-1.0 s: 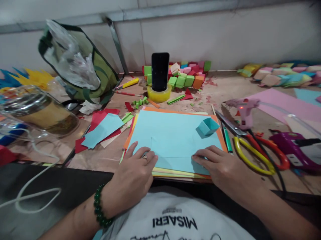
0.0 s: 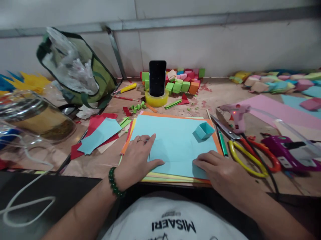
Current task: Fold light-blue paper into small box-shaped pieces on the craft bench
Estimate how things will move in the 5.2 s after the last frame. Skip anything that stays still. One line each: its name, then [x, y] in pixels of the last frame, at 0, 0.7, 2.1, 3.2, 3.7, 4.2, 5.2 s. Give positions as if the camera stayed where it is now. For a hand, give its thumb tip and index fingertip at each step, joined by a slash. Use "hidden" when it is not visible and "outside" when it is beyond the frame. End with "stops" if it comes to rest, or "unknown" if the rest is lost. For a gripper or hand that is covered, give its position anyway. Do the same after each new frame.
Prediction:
light-blue square of origami paper: [172, 152] [175, 164] [175, 168] [171, 160] [172, 170] [175, 170] [177, 177]
left hand: [160, 159]/[155, 136] [172, 179]/[167, 141] [173, 182]/[171, 164] [153, 162]/[155, 158] [165, 156]/[166, 152] [170, 156]/[171, 159] [174, 159]/[167, 169]

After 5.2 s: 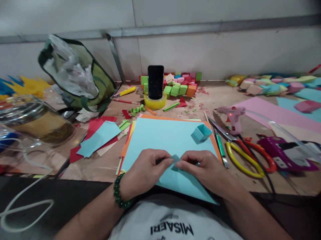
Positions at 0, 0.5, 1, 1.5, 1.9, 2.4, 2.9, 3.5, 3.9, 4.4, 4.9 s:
light-blue square of origami paper: [176, 179] [175, 178] [172, 172] [172, 160] [171, 159] [168, 162] [172, 166] [175, 164] [176, 166] [177, 160] [173, 164]
left hand: [172, 160]/[166, 171] [174, 159]/[172, 165] [170, 152]/[169, 160] [163, 146]/[169, 141] [167, 148]/[164, 134] [168, 147]/[167, 154] [171, 150]/[170, 157] [164, 154]/[176, 152] [162, 169]/[171, 173] [163, 172]/[171, 167] [162, 171]/[168, 171]
right hand: [176, 162]/[184, 173] [174, 163]/[184, 175] [182, 164]/[176, 151] [183, 154]/[175, 142] [181, 152]/[176, 140] [178, 154]/[173, 139] [176, 153]/[174, 140] [180, 151]/[175, 141] [178, 150]/[175, 140] [183, 148]/[177, 145] [177, 175]/[183, 179]

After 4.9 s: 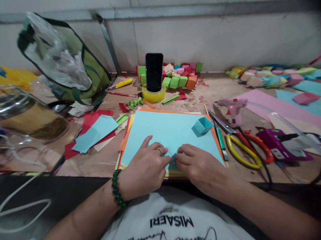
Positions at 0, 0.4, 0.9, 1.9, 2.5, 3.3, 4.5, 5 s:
light-blue square of origami paper: [173, 157] [176, 161] [172, 159] [172, 155] [181, 154] [179, 173] [174, 160] [176, 157]
left hand: [162, 165]/[168, 165] [162, 165]/[170, 162] [141, 158]/[148, 153] [161, 151]/[151, 139] [169, 157]/[153, 165] [174, 158]/[160, 166] [163, 145]/[162, 148] [163, 154]/[173, 152]
right hand: [177, 168]/[183, 172] [207, 175]/[200, 179] [207, 170]/[197, 174] [199, 160]/[195, 168] [186, 145]/[197, 155] [182, 154]/[187, 161] [173, 140]/[184, 150] [174, 141]/[179, 146]

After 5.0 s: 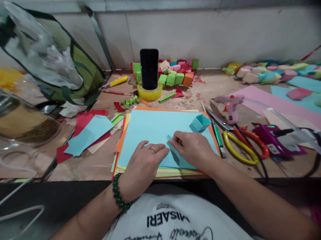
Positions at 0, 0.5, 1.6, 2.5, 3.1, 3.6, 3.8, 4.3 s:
light-blue square of origami paper: [174, 156] [171, 158] [177, 160] [175, 159] [157, 160] [166, 160] [166, 158] [172, 150]
left hand: [161, 154]/[170, 151] [160, 160]/[169, 155] [156, 161]/[170, 159] [159, 175]/[167, 165] [129, 174]/[137, 164] [151, 170]/[154, 161] [144, 163]/[141, 159] [158, 161]/[159, 145]
right hand: [172, 140]/[177, 144] [182, 150]/[175, 155] [221, 178]/[207, 176] [192, 173]/[182, 173] [196, 169]/[183, 174] [194, 166]/[185, 171] [202, 164]/[191, 165] [178, 155]/[180, 132]

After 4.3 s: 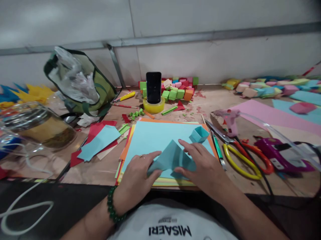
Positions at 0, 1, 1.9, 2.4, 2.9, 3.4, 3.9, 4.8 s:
light-blue square of origami paper: [172, 159] [172, 168] [176, 158] [173, 158] [174, 161] stops
left hand: [158, 170]/[160, 154] [138, 162]/[146, 142] [158, 157]/[151, 164] [156, 158]/[151, 164] [156, 161]/[151, 164] [161, 155]/[156, 163] [158, 152]/[152, 160] [158, 154]/[150, 163]
right hand: [177, 165]/[178, 143] [198, 170]/[189, 175] [191, 158]/[198, 162] [186, 159]/[185, 144] [184, 162]/[189, 154] [187, 165]/[198, 166] [193, 156]/[195, 157] [195, 154]/[196, 161]

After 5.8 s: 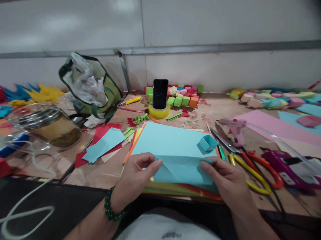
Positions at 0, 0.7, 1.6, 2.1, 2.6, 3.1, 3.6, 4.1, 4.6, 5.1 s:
light-blue square of origami paper: [181, 170] [179, 169] [179, 167] [175, 166] [178, 170] [177, 169] [176, 168] [176, 169] [185, 172] [177, 169]
left hand: [162, 160]/[151, 173] [160, 157]/[151, 167] [160, 162]/[167, 162] [156, 178]/[173, 182] [155, 177]/[171, 183] [142, 180]/[155, 184] [156, 183]/[168, 182] [158, 167]/[156, 148] [170, 192]/[185, 187] [160, 176]/[168, 174]
right hand: [201, 163]/[201, 168] [198, 161]/[204, 169] [189, 164]/[195, 169] [182, 179]/[177, 181] [204, 190]/[196, 191] [213, 188]/[204, 194] [201, 184]/[190, 188] [213, 185]/[199, 188] [202, 177]/[197, 178] [203, 183]/[188, 179]

